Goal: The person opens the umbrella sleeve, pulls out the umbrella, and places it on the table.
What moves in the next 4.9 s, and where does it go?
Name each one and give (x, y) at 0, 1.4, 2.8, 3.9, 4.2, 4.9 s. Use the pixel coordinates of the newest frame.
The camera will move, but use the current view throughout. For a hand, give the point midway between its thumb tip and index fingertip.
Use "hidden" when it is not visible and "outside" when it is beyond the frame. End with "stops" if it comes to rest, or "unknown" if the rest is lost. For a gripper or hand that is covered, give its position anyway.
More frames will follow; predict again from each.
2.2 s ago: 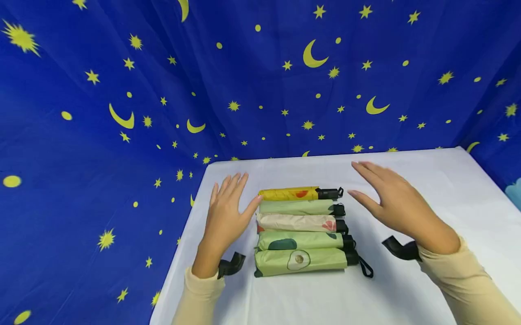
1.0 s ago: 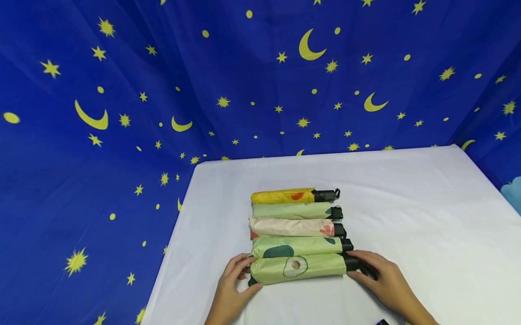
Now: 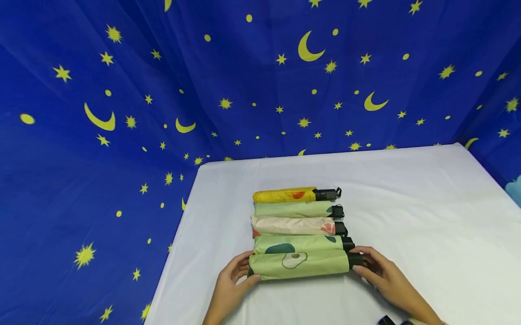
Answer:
green avocado-print umbrella sleeve: (299, 264) (295, 247) (276, 248) (255, 251) (247, 251) (244, 262)
black and green folded umbrella: (309, 263) (308, 246) (326, 246) (345, 246) (357, 247) (390, 266)
left hand: (254, 263) (247, 246) (229, 249) (205, 254) (202, 255) (202, 263)
right hand: (351, 258) (358, 237) (388, 236) (410, 238) (421, 239) (446, 261)

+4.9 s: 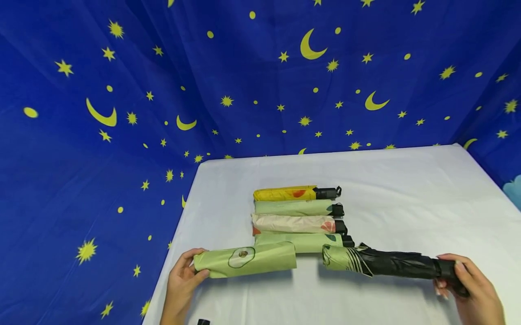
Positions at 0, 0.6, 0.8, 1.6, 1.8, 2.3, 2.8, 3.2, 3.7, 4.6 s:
green avocado-print umbrella sleeve: (245, 259) (250, 267) (253, 269) (267, 271) stops
black and green folded umbrella: (389, 264) (381, 270) (380, 270) (373, 271) stops
green leaf-print umbrella sleeve: (300, 242) (300, 242) (300, 242) (300, 242) (300, 242) (299, 244) (298, 239) (303, 195) (311, 184) (312, 184)
black and yellow folded umbrella: (307, 242) (307, 242) (307, 242) (307, 242) (307, 242) (306, 244) (306, 239) (311, 194) (320, 184) (323, 185)
left hand: (204, 260) (211, 266) (214, 268) (237, 252) (251, 240) (262, 240) (260, 234) (247, 188) (256, 181) (259, 187)
right hand: (444, 259) (429, 264) (425, 264) (419, 255) (372, 241) (346, 240) (346, 228) (367, 180) (379, 167) (386, 164)

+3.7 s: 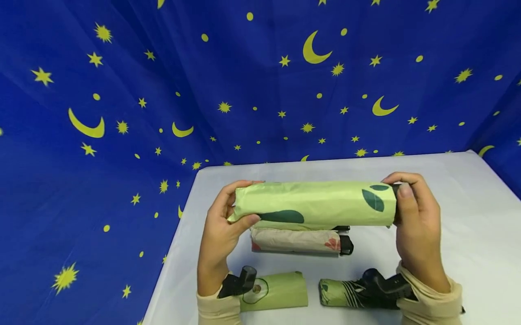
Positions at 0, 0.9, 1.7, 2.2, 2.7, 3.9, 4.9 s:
green leaf-print umbrella sleeve: (314, 203) (315, 203) (307, 203) (293, 202) (294, 204) (299, 212) (295, 213)
black and yellow folded umbrella: (324, 203) (328, 202) (329, 201) (328, 201) (329, 204) (346, 212) (359, 210)
left hand: (252, 198) (256, 205) (248, 204) (235, 201) (234, 203) (230, 207) (226, 208)
right hand: (391, 184) (400, 181) (401, 182) (386, 191) (385, 199) (404, 202) (416, 198)

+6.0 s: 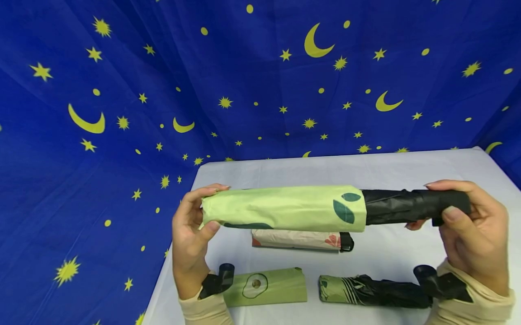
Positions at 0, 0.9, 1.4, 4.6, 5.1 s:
green leaf-print umbrella sleeve: (283, 209) (281, 208) (278, 207) (243, 216) (241, 232)
black and yellow folded umbrella: (374, 207) (382, 206) (382, 205) hidden (403, 242)
left hand: (216, 205) (214, 204) (211, 201) (177, 211) (188, 226)

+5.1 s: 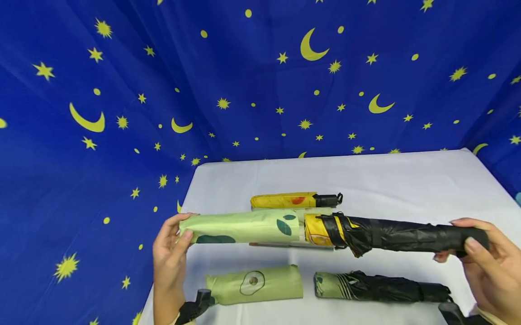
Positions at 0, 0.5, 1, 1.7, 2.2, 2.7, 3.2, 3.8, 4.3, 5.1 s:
green leaf-print umbrella sleeve: (240, 227) (250, 249) (259, 257) (262, 252) stops
black and yellow folded umbrella: (394, 236) (369, 258) (369, 261) (363, 255) stops
cream umbrella sleeve with pink print: (290, 245) (290, 245) (290, 245) (290, 245) (288, 234) (287, 207) (298, 193) (302, 195) (298, 197) (294, 199)
black folded umbrella: (299, 235) (299, 235) (299, 235) (299, 235) (298, 233) (300, 203) (311, 200) (314, 206) (320, 207) (319, 207)
left hand: (188, 223) (210, 238) (224, 250) (248, 225) (255, 233) (238, 203) (243, 195) (245, 201) (242, 205) (238, 207)
right hand: (452, 229) (411, 249) (404, 256) (351, 233) (338, 233) (355, 201) (371, 198) (373, 203) (380, 202) (375, 205)

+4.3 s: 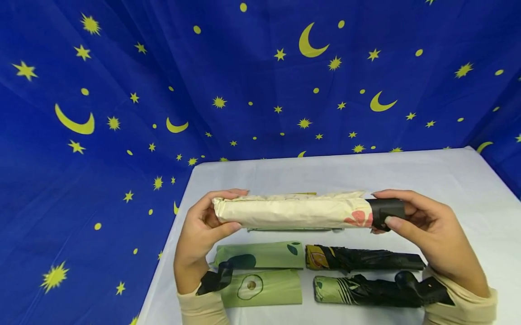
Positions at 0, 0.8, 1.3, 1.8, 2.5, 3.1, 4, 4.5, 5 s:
cream umbrella sleeve with pink print: (293, 211) (290, 212) (290, 211) (291, 210) (292, 210) (290, 206) (279, 206) (277, 205) (271, 203)
black folded umbrella: (319, 212) (319, 212) (323, 210) (325, 210) (336, 208) (341, 204) (360, 204) (364, 203) (369, 200)
left hand: (236, 210) (233, 213) (233, 213) (233, 212) (231, 211) (227, 204) (215, 202) (214, 204) (210, 204)
right hand: (382, 208) (377, 210) (382, 208) (383, 205) (395, 200) (398, 198) (409, 197) (416, 195) (427, 194)

